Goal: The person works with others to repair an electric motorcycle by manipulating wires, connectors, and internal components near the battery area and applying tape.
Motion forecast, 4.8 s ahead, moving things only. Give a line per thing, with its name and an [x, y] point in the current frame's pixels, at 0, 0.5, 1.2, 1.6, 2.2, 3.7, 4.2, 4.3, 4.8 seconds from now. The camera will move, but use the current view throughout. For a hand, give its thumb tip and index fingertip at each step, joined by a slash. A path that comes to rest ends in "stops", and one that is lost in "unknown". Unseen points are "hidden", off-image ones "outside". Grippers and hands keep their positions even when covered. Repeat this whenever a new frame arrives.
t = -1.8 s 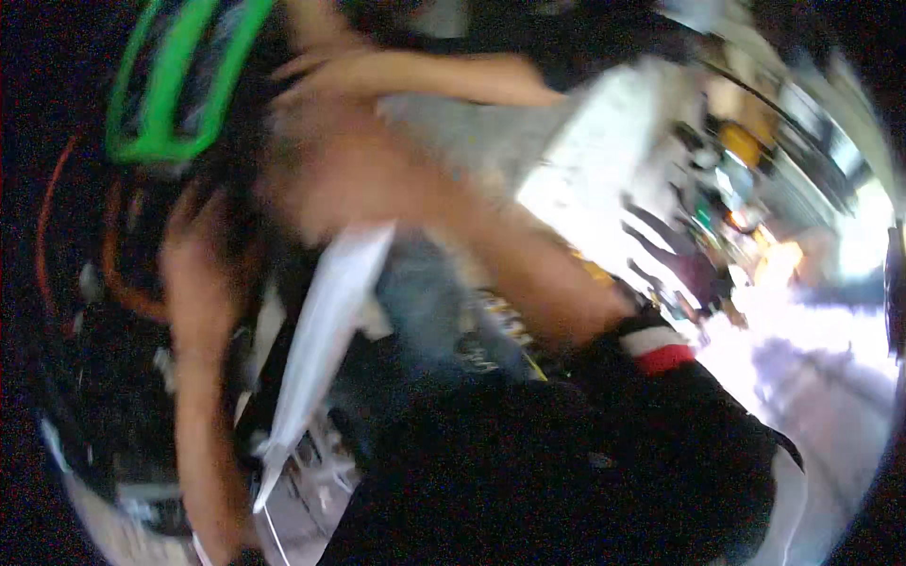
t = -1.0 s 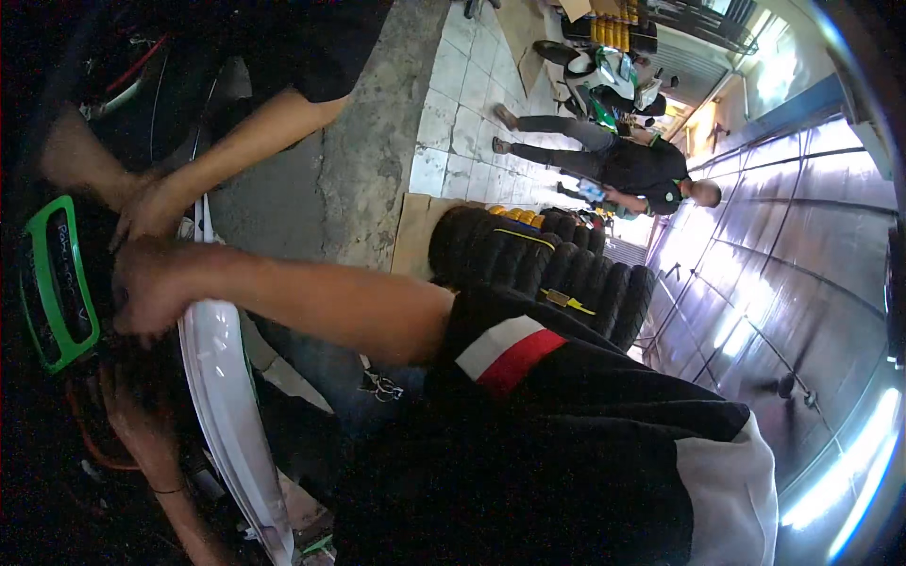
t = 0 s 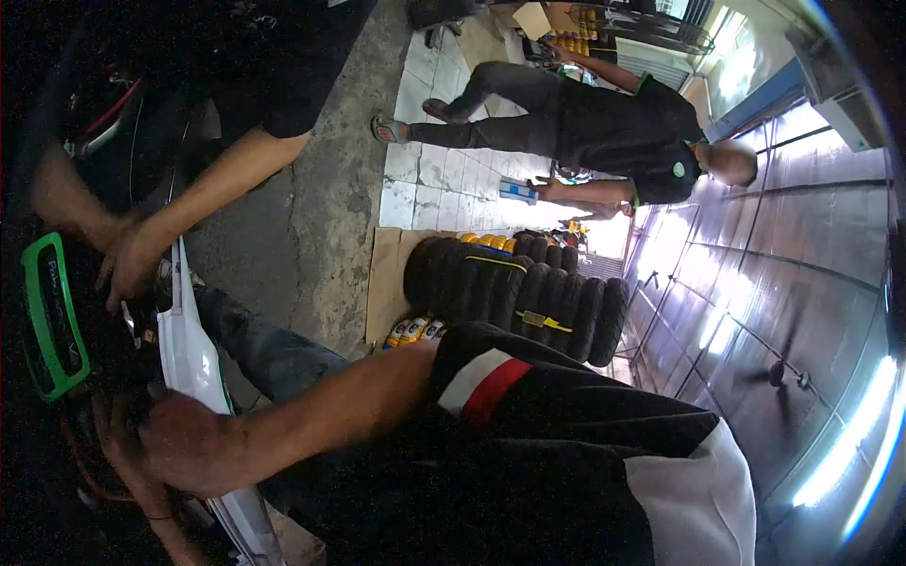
small metal wrench: hidden hidden hidden hidden [143, 348] [251, 317] hidden hidden hidden
left hand: [135, 410]/[110, 383] [136, 412]/[115, 386] [138, 410]/[111, 380] [144, 416]/[114, 387] [153, 397]/[120, 379] [151, 395]/[145, 386] [139, 372]/[136, 373] [133, 364]/[132, 367] [100, 352]/[93, 346]
right hand: [180, 472]/[175, 457] [148, 421]/[147, 396] [121, 384]/[129, 370] [131, 329]/[133, 319] [123, 307]/[122, 320] [247, 335]/[244, 319] [378, 362]/[383, 357] [383, 371]/[390, 364] [395, 349]/[393, 349]

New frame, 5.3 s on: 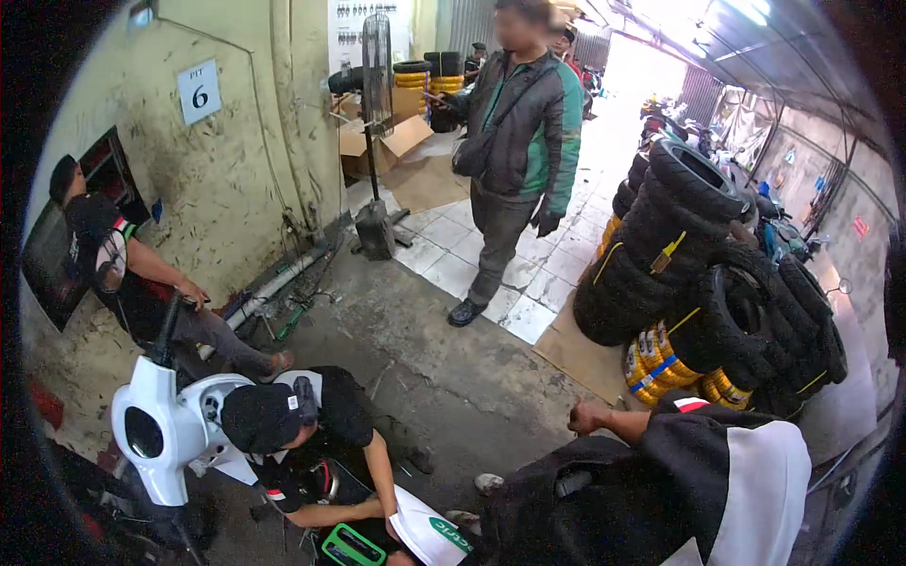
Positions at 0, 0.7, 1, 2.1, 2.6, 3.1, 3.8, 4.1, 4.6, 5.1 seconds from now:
small metal wrench: hidden hidden hidden hidden hidden hidden [423, 507] [398, 529] [406, 534] [417, 516]
right hand: [570, 427]/[578, 427] [555, 427]/[560, 429] [558, 425]/[561, 426] [579, 438]/[580, 438] [571, 446]/[570, 445] [583, 444]/[586, 439] [429, 501]/[421, 495] [392, 528]/[395, 524] [389, 522]/[398, 521] [408, 502]/[414, 502]

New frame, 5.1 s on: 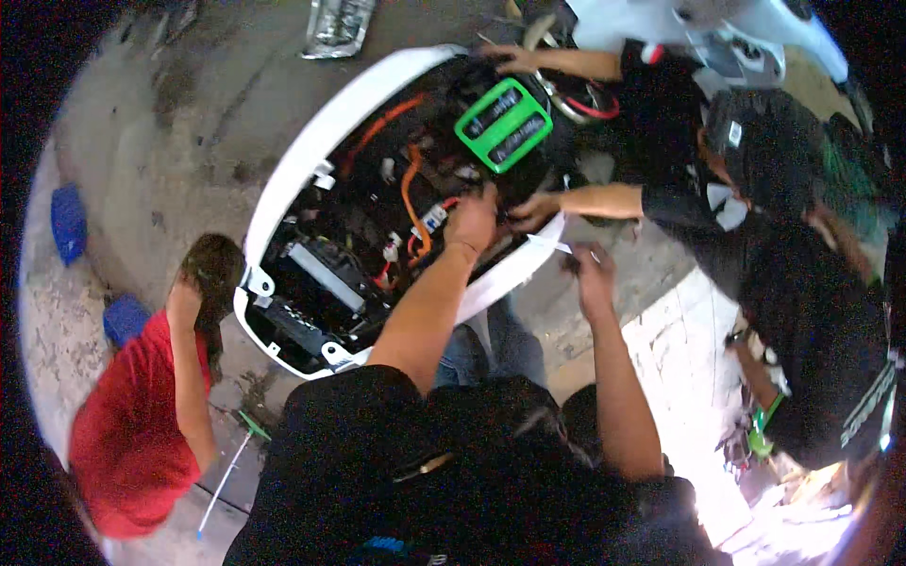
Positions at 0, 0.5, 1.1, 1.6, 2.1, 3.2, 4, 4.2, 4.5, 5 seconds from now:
small metal wrench: [558, 246] [614, 373] [641, 343] [630, 358] [620, 372] [593, 380] [561, 184] hidden hidden hidden
white wire connectors: hidden hidden hidden hidden hidden [488, 205] [484, 212] [475, 217] [478, 221] [483, 221]
left hand: [493, 209]/[496, 192] [513, 223]/[502, 194] [501, 219]/[498, 191] [501, 208]/[495, 180] [498, 221]/[489, 192] [497, 212]/[491, 195] [502, 210]/[486, 206] stops
right hand: [584, 248]/[578, 250] [623, 361]/[618, 361] [638, 338]/[636, 335] [639, 384]/[637, 382] [622, 362]/[618, 362] [589, 375]/[590, 374] [575, 175]/[574, 170] [552, 204]/[545, 204] [542, 214]/[532, 215] [527, 229]/[523, 228]

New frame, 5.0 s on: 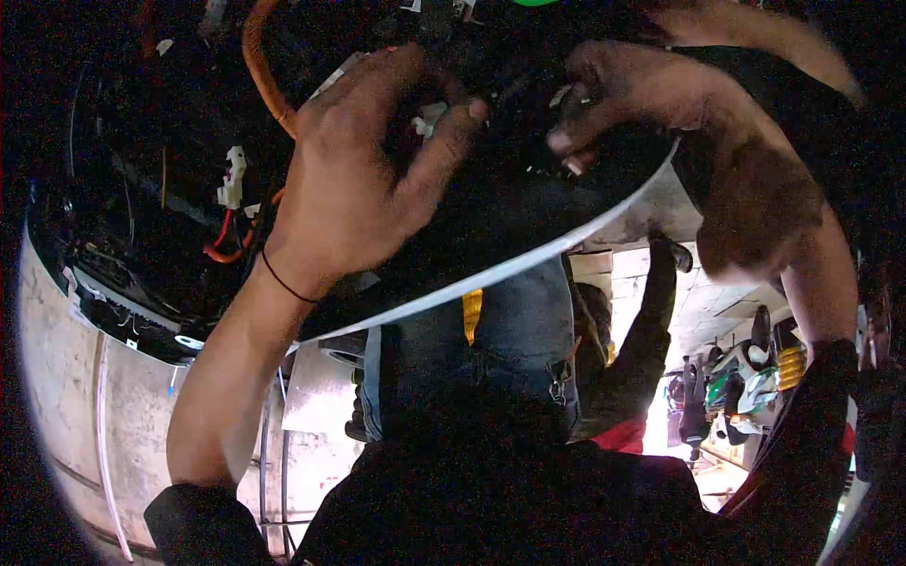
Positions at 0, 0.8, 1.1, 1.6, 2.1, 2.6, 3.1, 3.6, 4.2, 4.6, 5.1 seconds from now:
small metal wrench: hidden hidden hidden hidden hidden hidden hidden hidden hidden [630, 83] [607, 117]
open relay with copper coil: hidden [535, 175] [499, 176] [459, 180] [479, 170] hidden hidden hidden [449, 180] hidden hidden
white wire connectors: [429, 120] hidden hidden hidden [395, 151] [358, 178] [473, 226] [499, 173] stops
left hand: [465, 114]/[438, 96] [466, 205]/[496, 114] [457, 200]/[492, 125] [435, 198]/[472, 137] [434, 201]/[476, 129] [397, 175]/[420, 144] [479, 269]/[501, 216] [460, 209]/[553, 123] [428, 187]/[460, 127] [415, 185]/[458, 125] [424, 196]/[471, 127]
right hand: [551, 155]/[543, 134] [562, 146]/[545, 150] [542, 177]/[545, 171] [521, 172]/[544, 169] [522, 194]/[546, 189] [517, 181]/[538, 186] [510, 184]/[495, 186] [521, 189]/[496, 175] [520, 173]/[501, 148] [561, 101]/[537, 66] [558, 168]/[547, 134]

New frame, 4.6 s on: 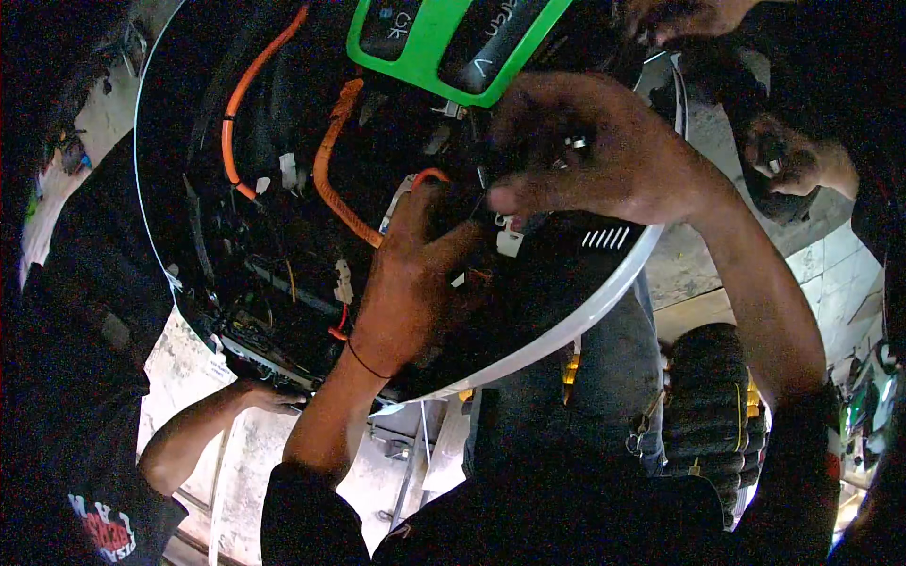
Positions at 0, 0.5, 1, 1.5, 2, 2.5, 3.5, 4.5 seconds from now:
small metal wrench: [576, 141] [583, 177] [571, 157] [700, 160] [776, 174] [765, 168] [784, 130] [759, 253]
black relay with metal tab: hidden hidden hidden hidden hidden hidden [730, 74] [782, 169]
left hand: [470, 274]/[482, 224] [482, 280]/[495, 220] [485, 271]/[508, 208] [476, 237]/[502, 198] [486, 233]/[510, 197] [490, 243]/[512, 200] [478, 244]/[493, 191] [468, 240]/[489, 190]
right hand: [504, 199]/[505, 163] [532, 248]/[539, 214] [532, 206]/[544, 176] [751, 24]/[775, 57] [810, 100]/[822, 101] [803, 96]/[822, 103] [760, 108]/[786, 81] [788, 192]/[783, 147]

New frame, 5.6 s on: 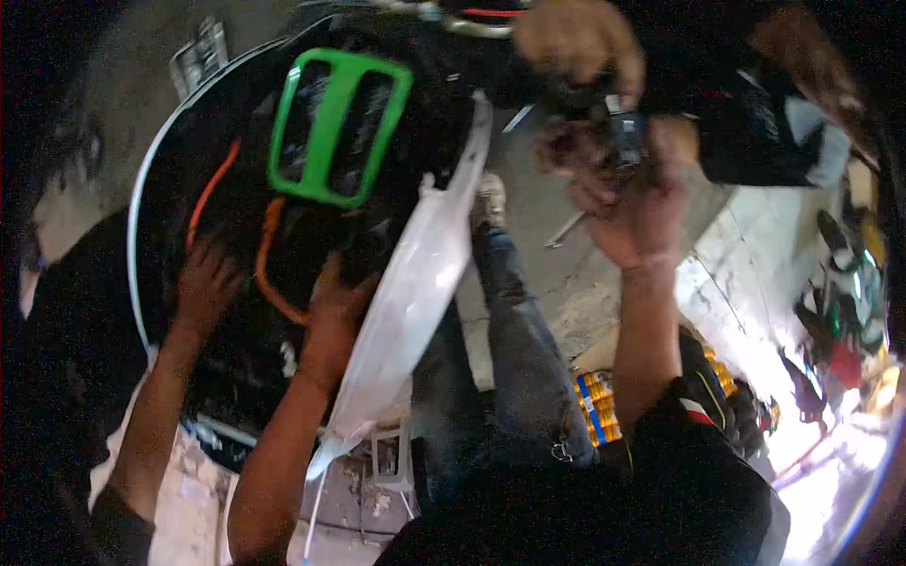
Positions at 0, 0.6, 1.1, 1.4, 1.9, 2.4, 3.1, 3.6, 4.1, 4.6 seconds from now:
small metal wrench: [568, 228] hidden hidden hidden hidden hidden [551, 348] [560, 342] hidden hidden
black relay with metal tab: [624, 141] [512, 317] [511, 483] [472, 454] [486, 431] [485, 401] [453, 331] [415, 341] [342, 311] hidden
left hand: [382, 304]/[386, 265] [407, 313]/[399, 271] [464, 516]/[467, 488] [460, 476]/[465, 456] [452, 433]/[463, 425] [490, 429]/[481, 369] [409, 299]/[471, 314] [345, 305]/[429, 329] [367, 314]/[340, 287] [385, 342]/[373, 298]
right hand: [665, 131]/[613, 118] [521, 280]/[482, 294] [497, 509]/[476, 475] [468, 463]/[492, 459] [462, 400]/[471, 430] [475, 387]/[451, 383] [641, 243]/[619, 268] [587, 243]/[586, 246] [435, 287]/[427, 249] [465, 300]/[463, 272]

